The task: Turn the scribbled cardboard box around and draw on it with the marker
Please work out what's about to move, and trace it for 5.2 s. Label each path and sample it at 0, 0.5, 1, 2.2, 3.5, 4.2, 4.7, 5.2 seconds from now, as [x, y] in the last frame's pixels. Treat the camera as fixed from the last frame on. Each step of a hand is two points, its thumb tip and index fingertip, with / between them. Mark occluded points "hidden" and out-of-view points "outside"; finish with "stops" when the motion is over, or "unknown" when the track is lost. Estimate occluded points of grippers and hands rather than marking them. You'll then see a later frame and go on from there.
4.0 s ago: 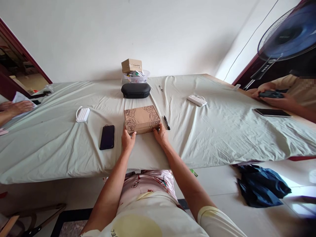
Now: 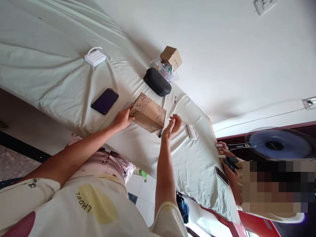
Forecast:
left hand: [132, 118]/[133, 107] [131, 118]/[132, 110] [132, 117]/[132, 107] [128, 113]/[130, 108] [135, 120]/[129, 101] [132, 111]/[128, 104] [135, 116]/[135, 104] [139, 125]/[142, 113]
right hand: [175, 119]/[174, 115] [166, 129]/[164, 122] [147, 127]/[157, 120] [159, 126]/[165, 120] [145, 125]/[158, 120] [156, 125]/[161, 120] [157, 126]/[155, 125] [142, 127]/[143, 119]

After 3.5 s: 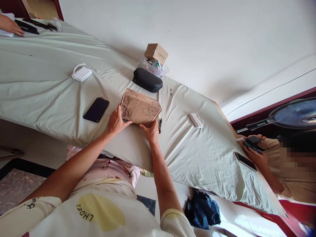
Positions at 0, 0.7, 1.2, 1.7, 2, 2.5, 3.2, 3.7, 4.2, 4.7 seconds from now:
left hand: [131, 122]/[120, 105] [124, 113]/[119, 108] [128, 118]/[125, 106] [134, 125]/[134, 112] [130, 121]/[132, 111] [128, 119]/[129, 110] [127, 121]/[127, 118] [125, 115]/[125, 108] [127, 116]/[126, 107] [128, 121]/[130, 119]
right hand: [140, 124]/[154, 116] [150, 121]/[155, 115] [151, 122]/[149, 122] [137, 127]/[136, 119] [154, 121]/[154, 117] [149, 123]/[151, 125] [146, 127]/[146, 129] [143, 125]/[145, 128] [147, 123]/[148, 122] [145, 128]/[147, 128]

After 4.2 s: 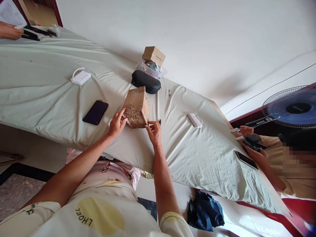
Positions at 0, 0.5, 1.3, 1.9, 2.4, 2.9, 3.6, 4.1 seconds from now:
scribbled cardboard box: [136, 107] [143, 110] [144, 109] stops
left hand: [126, 118]/[124, 109] [127, 123]/[129, 120] [131, 120]/[128, 123] [129, 122]/[127, 124] [129, 122]/[126, 124] [130, 122]/[129, 124] [133, 127]/[134, 129] [132, 124]/[132, 127]
right hand: [146, 124]/[147, 123] [144, 129]/[146, 130] [145, 128]/[147, 130] [144, 129]/[147, 131] [143, 128]/[146, 132] [150, 122]/[157, 118] [147, 120]/[149, 115] [156, 121]/[159, 116]

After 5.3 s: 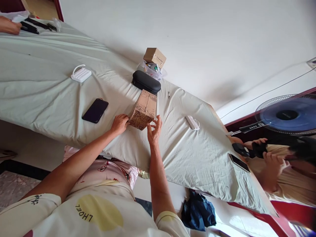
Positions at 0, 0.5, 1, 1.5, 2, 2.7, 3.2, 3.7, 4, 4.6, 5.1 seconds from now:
black marker: [158, 127] [158, 127] [158, 127] [158, 127] [158, 127] [158, 127] [157, 124] [161, 124] [139, 126] [151, 128] [158, 121]
left hand: [128, 123]/[129, 123] [129, 120]/[130, 120] [127, 119]/[130, 108] stops
right hand: [148, 123]/[158, 114] [155, 122]/[158, 120] [143, 127]/[145, 129] [144, 122]/[149, 114] [147, 120]/[148, 116] [146, 120]/[152, 114] [157, 130]/[155, 126] [157, 123]/[160, 120] [136, 128]/[134, 126] [148, 125]/[147, 126] [153, 123]/[155, 119]

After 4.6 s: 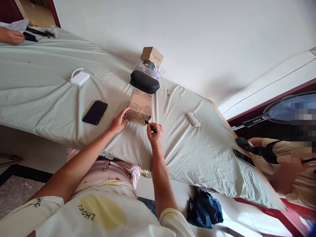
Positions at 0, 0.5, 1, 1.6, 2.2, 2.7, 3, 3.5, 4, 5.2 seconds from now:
black marker: [151, 126] [158, 120] [156, 121] [157, 122] [159, 121] [158, 126] stops
dark smartphone with purplish screen: [95, 112] [95, 112] [95, 112] [98, 109] [101, 111] [130, 117] [135, 120] [143, 123] [138, 123] [100, 110]
left hand: [126, 120]/[128, 108] [127, 121]/[129, 106] [113, 114]/[109, 102] [104, 117]/[89, 111] [103, 119]/[91, 112] [134, 130]/[125, 119] [137, 133]/[127, 119] [143, 139]/[133, 119] [141, 137]/[129, 121] [104, 117]/[92, 107]
right hand: [148, 124]/[147, 126] [153, 122]/[155, 118] [153, 127]/[153, 124] [155, 124]/[156, 121] [161, 121]/[161, 119] [138, 140]/[132, 124] [136, 141]/[130, 130] [141, 144]/[135, 133] [136, 144]/[135, 138] [151, 121]/[151, 118]

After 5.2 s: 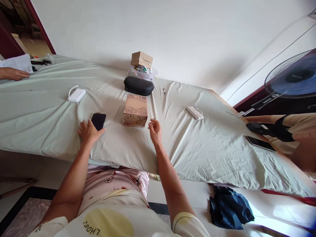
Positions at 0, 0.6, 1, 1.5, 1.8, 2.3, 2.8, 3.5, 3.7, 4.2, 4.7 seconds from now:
left hand: [104, 128]/[91, 120] [138, 120]/[135, 113] [133, 121]/[131, 118] [133, 126]/[136, 123] [125, 121]/[128, 118] [123, 122]/[122, 118] [122, 125]/[122, 122] [124, 121]/[121, 112] [126, 119]/[122, 110] [139, 126]/[143, 115] [145, 129]/[153, 119]
right hand: [149, 123]/[149, 120] [141, 124]/[146, 114] [138, 127]/[139, 124] [138, 128]/[135, 124] [151, 123]/[150, 118] [149, 127]/[151, 123] [149, 128]/[151, 122] [153, 124]/[154, 119] [153, 124]/[154, 120] [151, 124]/[153, 119] [157, 126]/[155, 124]

